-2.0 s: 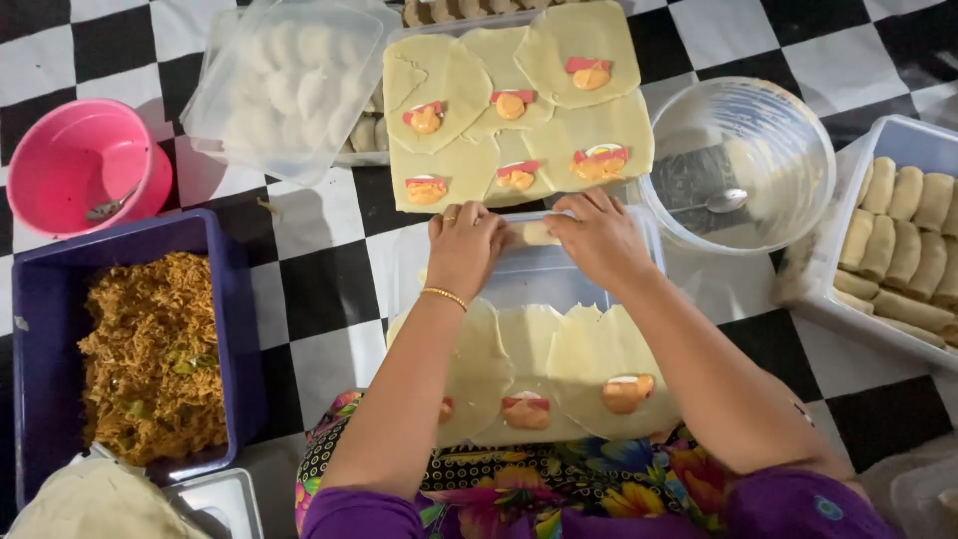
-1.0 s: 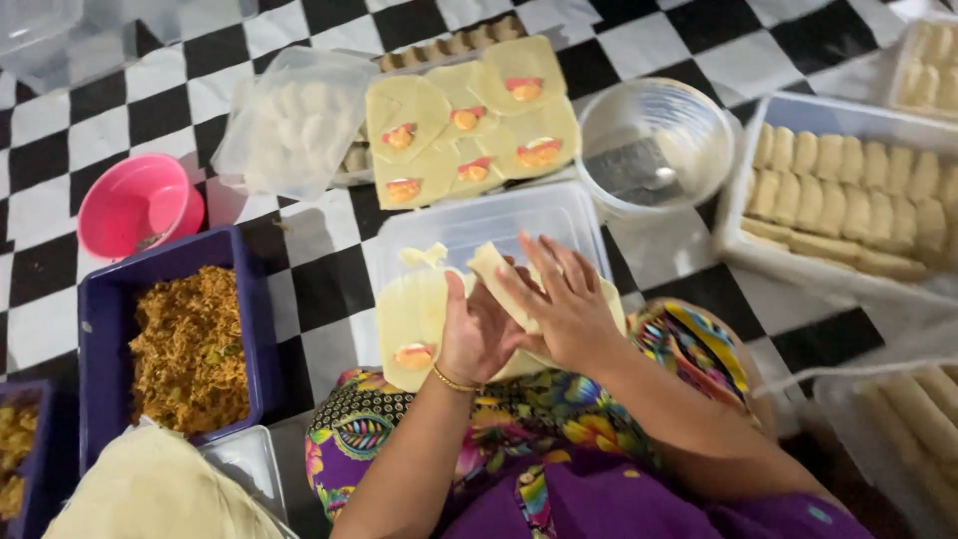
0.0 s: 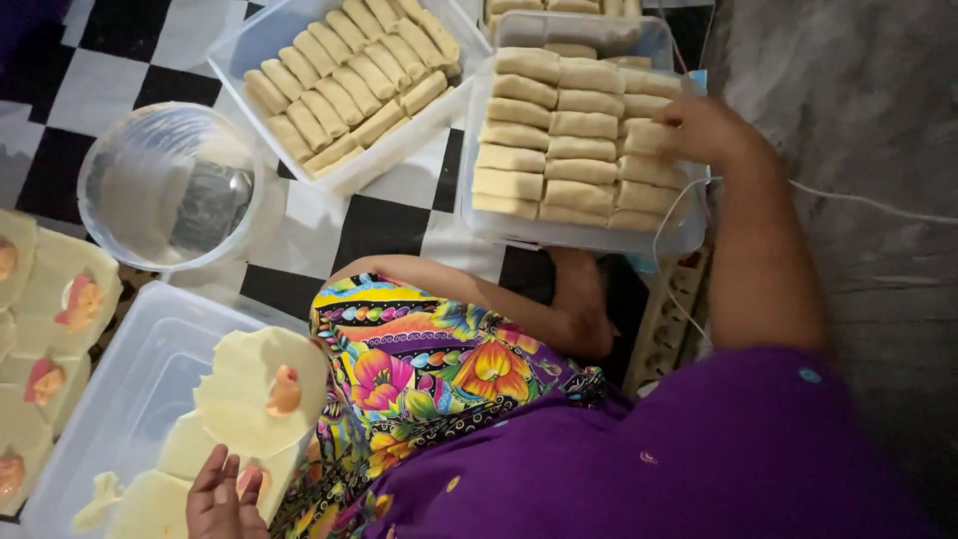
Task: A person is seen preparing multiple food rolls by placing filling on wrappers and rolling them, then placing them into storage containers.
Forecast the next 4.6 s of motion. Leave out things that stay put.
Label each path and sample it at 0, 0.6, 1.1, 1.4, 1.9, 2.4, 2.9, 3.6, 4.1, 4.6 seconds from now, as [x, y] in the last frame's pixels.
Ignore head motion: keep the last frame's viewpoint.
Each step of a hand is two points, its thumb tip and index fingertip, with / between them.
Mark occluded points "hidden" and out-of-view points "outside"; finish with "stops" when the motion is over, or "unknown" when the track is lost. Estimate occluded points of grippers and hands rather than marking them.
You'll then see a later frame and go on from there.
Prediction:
ragged spring roll wrapper with filling: [266, 389] [266, 389] [234, 391] [237, 386] [228, 378] [250, 372] [225, 389] [247, 371] [264, 372] [264, 372]
torn scrap of wrapper: [97, 502] [97, 502] [97, 502] [97, 502] [97, 502] [97, 502] [97, 502] [97, 502] [93, 484] [123, 455]
left hand: [226, 483]/[218, 458] [224, 490]/[214, 477] [308, 406]/[295, 408] [273, 395]/[261, 399] [259, 430]/[260, 423] [264, 417]/[259, 414] [273, 414]/[265, 402] [278, 398]/[248, 388] [119, 472]/[116, 475] [152, 457]/[150, 448]
right hand: [668, 151]/[664, 129] [617, 131]/[634, 102] [327, 373]/[314, 362] [293, 343]/[297, 342] [287, 398]/[282, 402] [323, 313]/[328, 305] [279, 365]/[284, 361] [283, 344]/[268, 339] [245, 351]/[230, 345] [200, 385]/[178, 381]

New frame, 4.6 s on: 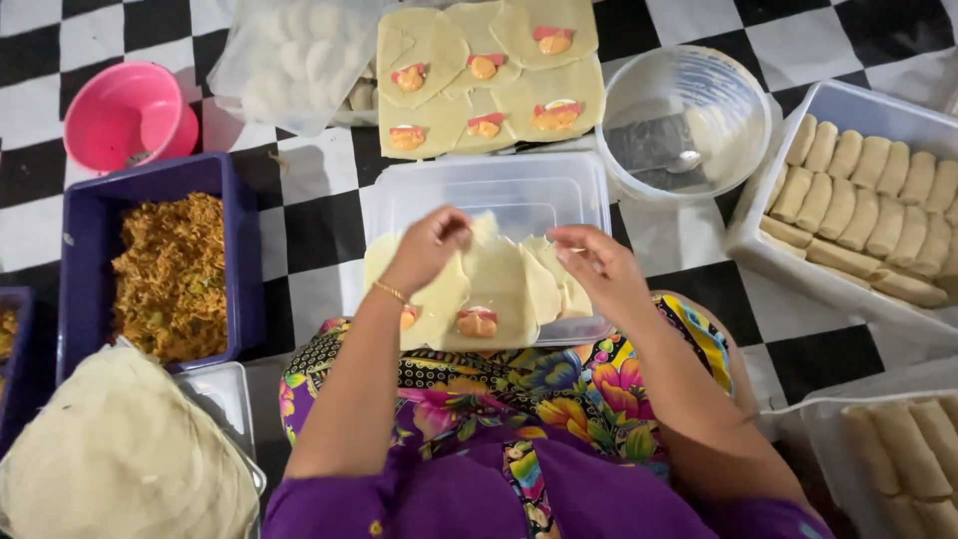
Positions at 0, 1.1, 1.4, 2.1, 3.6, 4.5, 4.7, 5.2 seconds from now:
ragged spring roll wrapper with filling: [554, 279] [554, 279] [554, 279] [557, 256] [553, 246] [549, 220] [556, 224] [549, 231]
torn scrap of wrapper: [481, 229] [458, 214] [462, 202] stops
left hand: [467, 237]/[471, 231] [461, 234]/[463, 225] [549, 276]/[544, 260] [552, 289]/[546, 278] [540, 273]/[544, 241] [556, 235]/[555, 209] [549, 226]/[554, 206] [516, 199]/[550, 211]
right hand: [560, 256]/[553, 235] [582, 240]/[575, 237] [569, 256]/[566, 252] [570, 302]/[572, 273] [574, 266]/[565, 241] [572, 232]/[593, 177] [549, 284]/[561, 195] [543, 283]/[552, 195]

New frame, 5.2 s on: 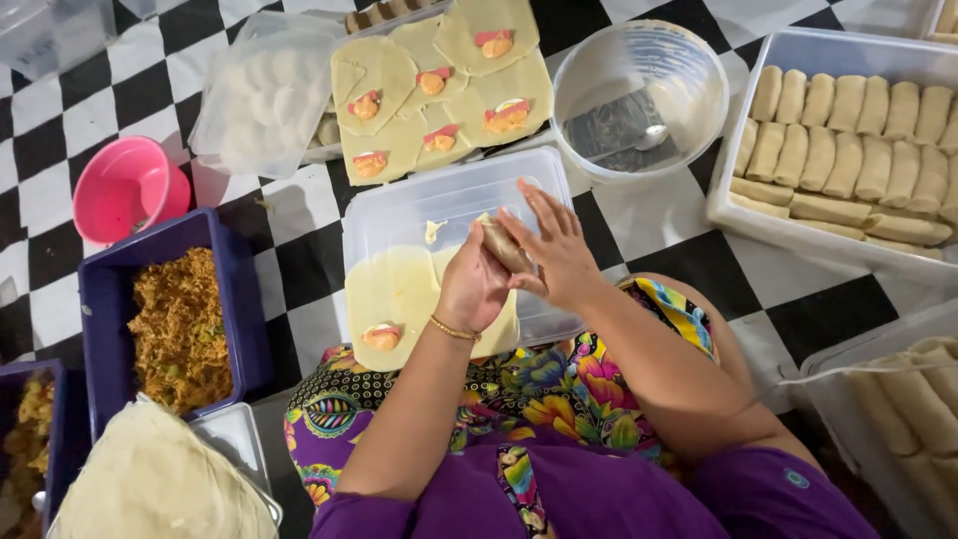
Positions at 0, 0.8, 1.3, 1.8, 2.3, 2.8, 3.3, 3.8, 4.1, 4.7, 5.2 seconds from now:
ragged spring roll wrapper with filling: [504, 247] [569, 220] outside outside hidden hidden hidden hidden hidden hidden hidden
round spring roll wrapper with filling: [391, 305] [391, 305] [391, 305] [391, 305] [457, 288] [456, 287] [459, 286] [448, 286] [460, 283] [460, 282] [451, 289]
left hand: [469, 223]/[503, 228] [465, 249]/[489, 224] unknown
right hand: [506, 297]/[497, 214] [575, 230]/[566, 205] outside outside [676, 277]/[672, 253] [489, 333]/[493, 331] [480, 300]/[477, 301] [484, 293]/[476, 284] [511, 275]/[520, 271] [498, 267]/[499, 254] [480, 280]/[475, 261]

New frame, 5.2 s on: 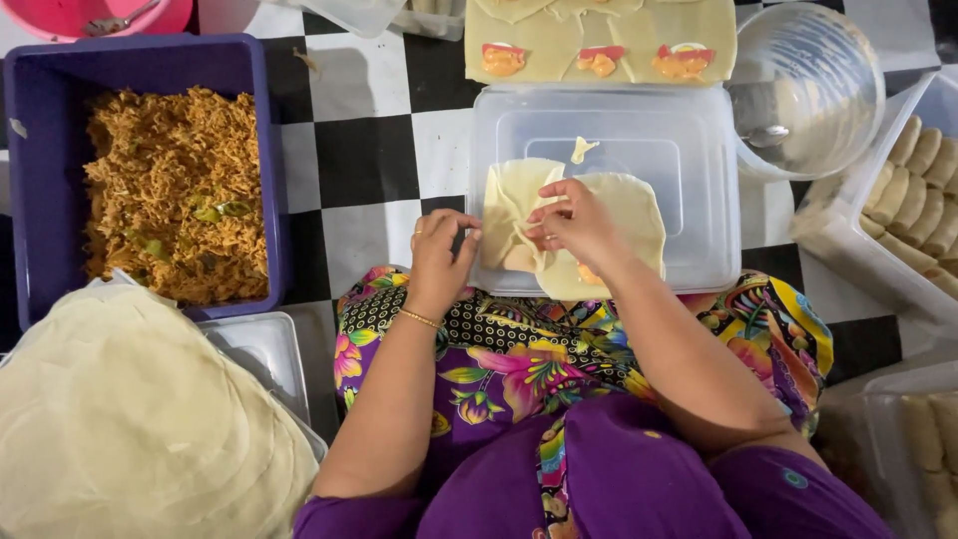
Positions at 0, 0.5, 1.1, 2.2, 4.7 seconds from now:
round spring roll wrapper with filling: [516, 217] [519, 216] [521, 204] [538, 153] outside
left hand: [479, 234]/[480, 232] [498, 279]/[501, 245] [506, 220]/[501, 204] [508, 177]/[508, 169] [446, 225]/[454, 215]
right hand: [549, 219]/[546, 194] [524, 220]/[533, 201] [533, 226]/[530, 216] [566, 183]/[565, 175] outside

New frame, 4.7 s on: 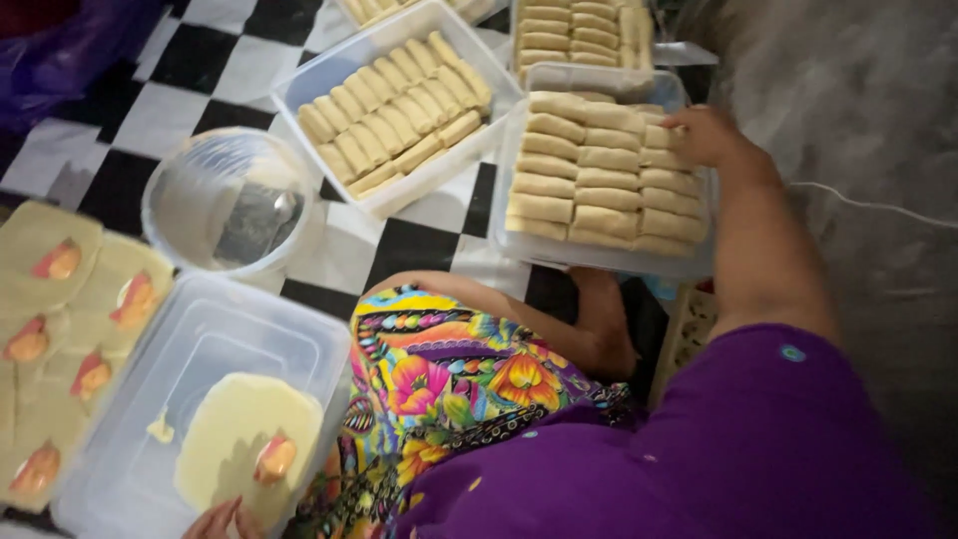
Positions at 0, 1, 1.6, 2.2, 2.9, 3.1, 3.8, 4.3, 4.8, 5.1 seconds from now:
round spring roll wrapper with filling: [250, 446] [197, 454] [194, 443] [202, 439] [193, 456] [196, 451] [218, 447] [193, 453] [175, 450] [187, 430]
left hand: [245, 510]/[238, 497] [263, 452]/[257, 460] [279, 472]/[258, 470] [280, 456]/[278, 443] [303, 441]/[262, 426] [293, 440]/[275, 429] [270, 449]/[251, 437] [303, 450]/[276, 435] [269, 425]/[258, 427] [240, 415]/[225, 404]
right hand: [675, 146]/[667, 126] [295, 393]/[294, 387] [287, 441]/[271, 451] [309, 359]/[309, 355] [297, 426]/[262, 417] [297, 423]/[275, 412] [265, 409]/[267, 398] [260, 410]/[250, 404] [264, 415]/[264, 406] [252, 377]/[247, 375]

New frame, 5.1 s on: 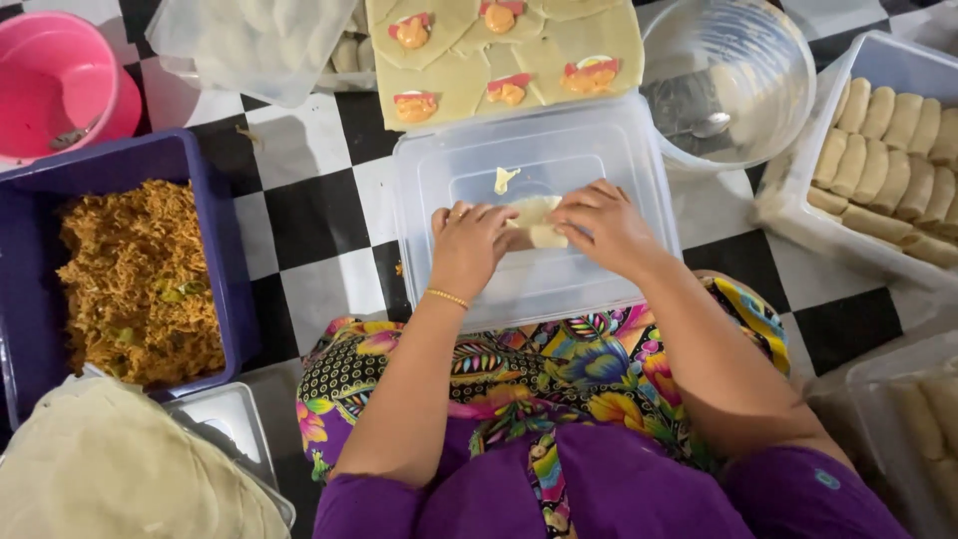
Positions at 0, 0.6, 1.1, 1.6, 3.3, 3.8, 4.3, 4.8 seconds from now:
round spring roll wrapper with filling: [533, 228] [530, 219] [536, 215] [514, 240] outside hidden hidden hidden
torn scrap of wrapper: [504, 180] [504, 180] [504, 180] [504, 180] [487, 173] [505, 195] [435, 161] [426, 148]
tray covered with six filled wrappers: [503, 45] [503, 45] [503, 45] [503, 45] [503, 45] [503, 45] [529, 23] outside
left hand: [517, 235]/[516, 215] [506, 221]/[499, 212] [515, 231]/[516, 201] [463, 222]/[522, 207] [464, 200]/[460, 175] [498, 200]/[501, 185] [443, 176]/[446, 169] [437, 168]/[439, 158]
right hand: [561, 226]/[559, 221] [559, 219]/[554, 210] [554, 222]/[545, 195] [497, 277]/[506, 214] outside [921, 223]/[949, 201] [676, 57]/[681, 73] outside/[691, 7]

